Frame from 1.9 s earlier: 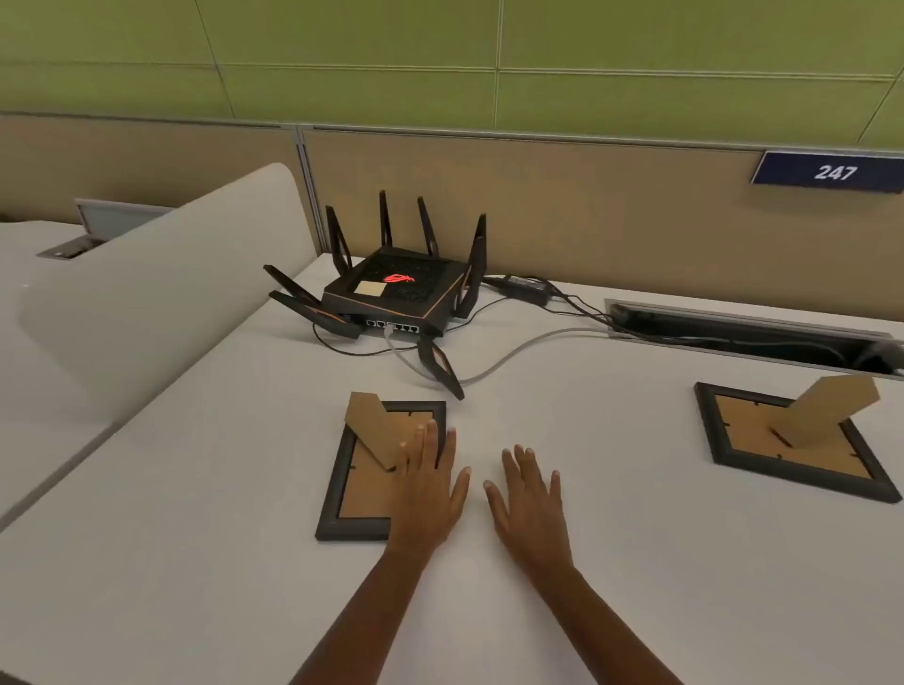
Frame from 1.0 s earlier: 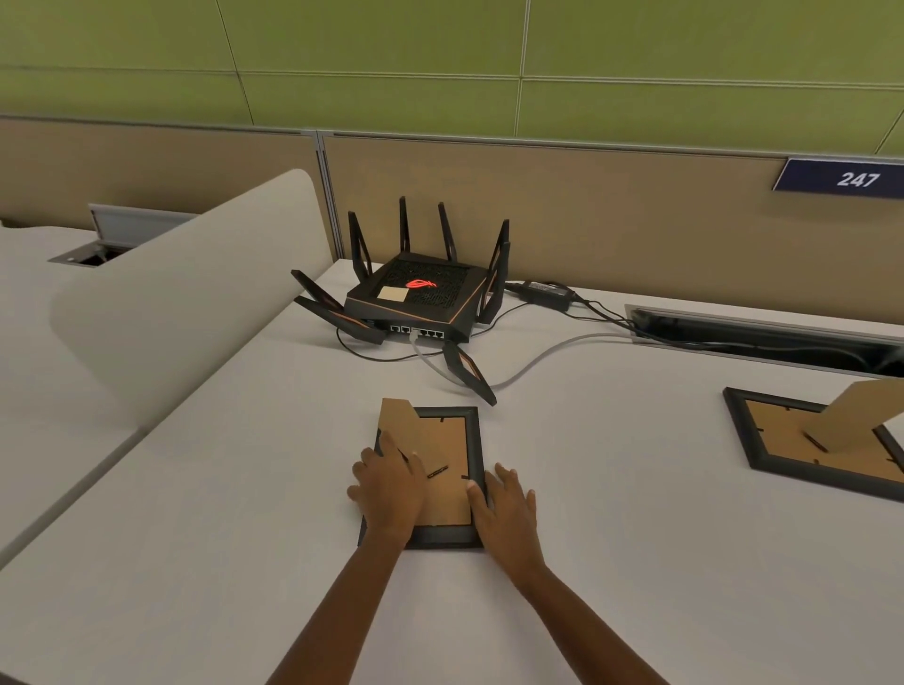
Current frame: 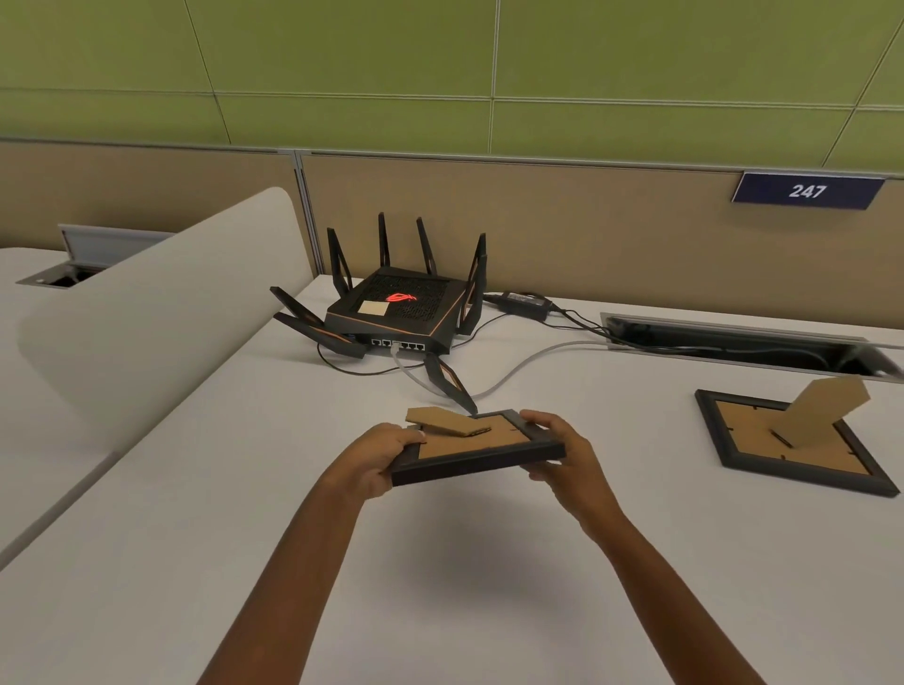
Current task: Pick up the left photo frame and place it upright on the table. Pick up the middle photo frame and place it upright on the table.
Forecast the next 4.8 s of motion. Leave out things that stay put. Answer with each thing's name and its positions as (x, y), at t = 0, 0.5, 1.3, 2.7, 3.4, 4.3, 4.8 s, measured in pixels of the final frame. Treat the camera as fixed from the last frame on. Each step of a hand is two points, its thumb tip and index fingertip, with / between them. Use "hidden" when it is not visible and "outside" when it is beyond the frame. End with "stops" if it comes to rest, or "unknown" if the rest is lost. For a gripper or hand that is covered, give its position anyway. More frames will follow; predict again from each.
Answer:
birthday photo frame: (473, 445) (504, 420) (562, 438) stops
left hand: (425, 435)/(421, 443) (472, 427)/(491, 446) (485, 417)/(513, 428) (489, 418)/(522, 427) (712, 468)/(696, 432) (770, 456)/(725, 437) (739, 455)/(762, 459)
right hand: (517, 452)/(518, 415) (573, 413)/(572, 405) (617, 419)/(612, 420) (615, 425)/(608, 423) (760, 477)/(741, 472) (897, 480)/(894, 467) (887, 500)/(886, 472)

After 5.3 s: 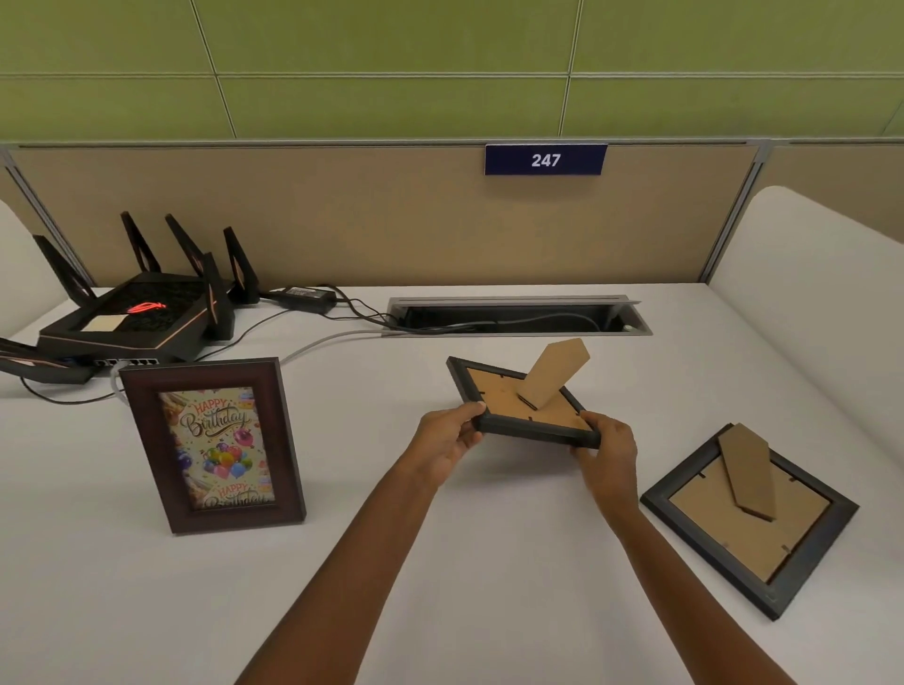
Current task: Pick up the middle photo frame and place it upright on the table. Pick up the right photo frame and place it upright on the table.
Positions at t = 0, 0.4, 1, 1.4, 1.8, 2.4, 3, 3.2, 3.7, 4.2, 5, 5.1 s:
flower photo frame: (524, 403) (514, 406) (520, 399) (512, 410) (450, 420) (422, 425) stops
donut photo frame: (750, 516) (750, 516) (750, 516) (750, 516) (750, 516) (750, 516) (750, 516) (750, 516) (750, 516) (750, 516) (718, 512) (716, 512)
left hand: (486, 409)/(488, 410) (487, 382)/(492, 393) (429, 410)/(453, 421) (425, 414)/(445, 422) (385, 437)/(389, 429) (361, 449)/(362, 441) (370, 460)/(362, 451) (390, 474)/(359, 450) (511, 551)/(481, 497) (652, 544)/(634, 496) (653, 499)/(656, 513) (657, 500)/(659, 532)
right hand: (573, 442)/(584, 416) (556, 443)/(549, 415) (525, 435)/(526, 417) (518, 442)/(519, 422) (462, 457)/(464, 431) (434, 464)/(438, 436) (440, 470)/(444, 442) (451, 488)/(459, 451) (544, 514)/(549, 480) (713, 538)/(728, 510) (801, 554)/(816, 528) (814, 557)/(819, 525)

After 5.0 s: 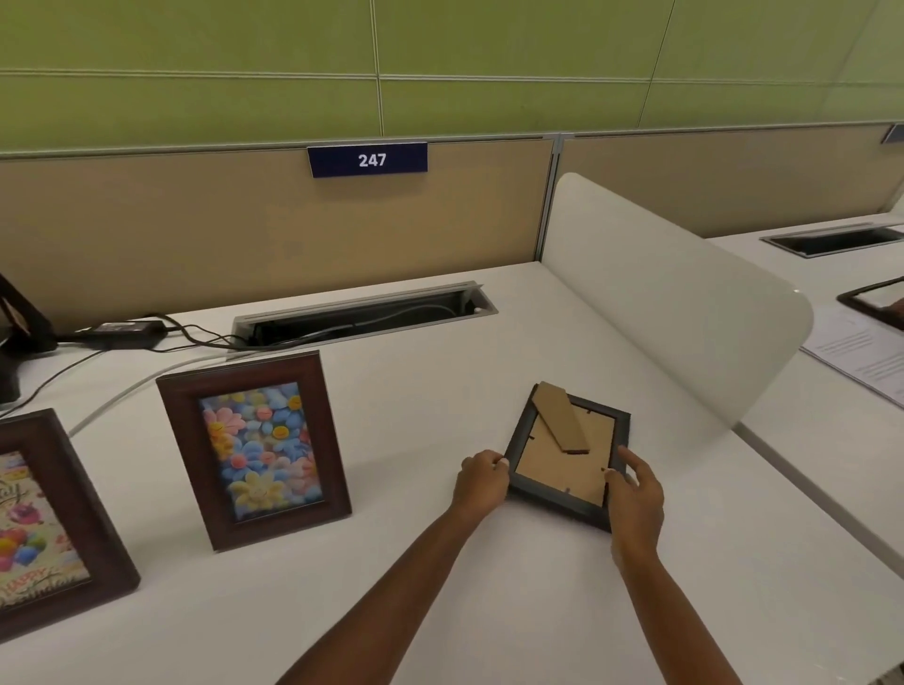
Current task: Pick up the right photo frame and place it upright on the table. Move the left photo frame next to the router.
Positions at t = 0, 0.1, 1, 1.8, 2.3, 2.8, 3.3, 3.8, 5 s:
donut photo frame: (568, 455) (565, 456) (541, 414) (530, 430) (497, 449) (454, 432) (458, 410) (458, 411) (411, 430)
left hand: (501, 458)/(508, 470) (503, 458)/(505, 486) (413, 367)/(461, 396) (443, 421)/(464, 438) (423, 402)/(475, 423) (382, 393)/(428, 402) (394, 376)/(438, 389) (395, 418)/(412, 416) (60, 570)/(64, 538)
right hand: (612, 470)/(621, 446) (621, 470)/(623, 444) (591, 402)/(595, 421) (588, 409)/(566, 422) (551, 422)/(526, 427) (505, 412)/(488, 415) (503, 389)/(487, 394) (503, 414)/(503, 403) (167, 571)/(182, 517)

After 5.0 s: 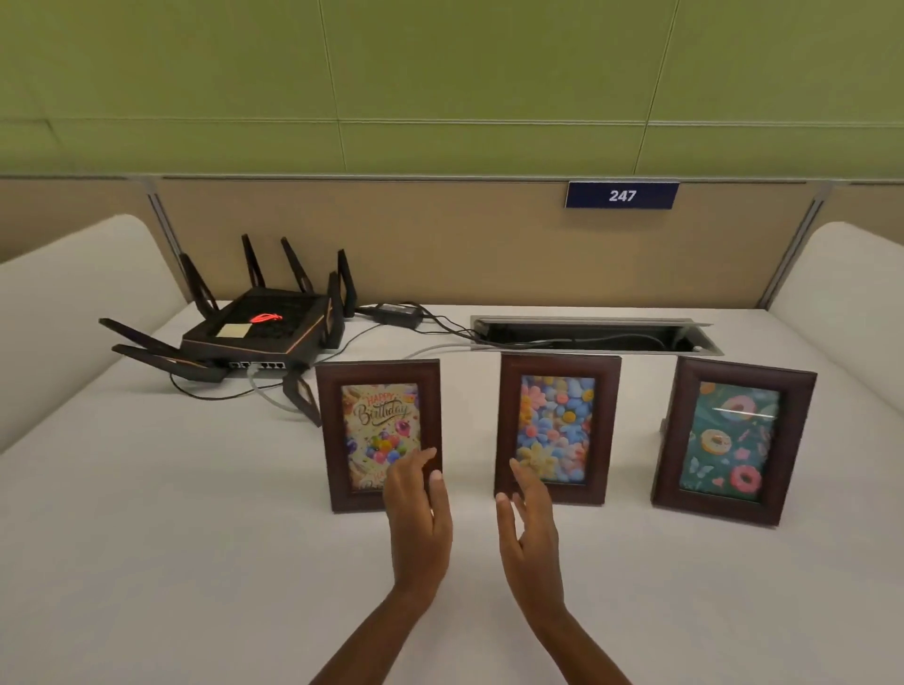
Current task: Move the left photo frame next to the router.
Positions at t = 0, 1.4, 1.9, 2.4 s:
birthday photo frame: (381, 435) (279, 405) (160, 379) (119, 366)
left hand: (438, 472)/(430, 451) (227, 448)/(233, 438) (110, 425)/(113, 417) (76, 408)/(74, 400)
right hand: (494, 498)/(509, 461) (327, 446)/(331, 430) (214, 408)/(223, 394) (178, 395)/(183, 379)

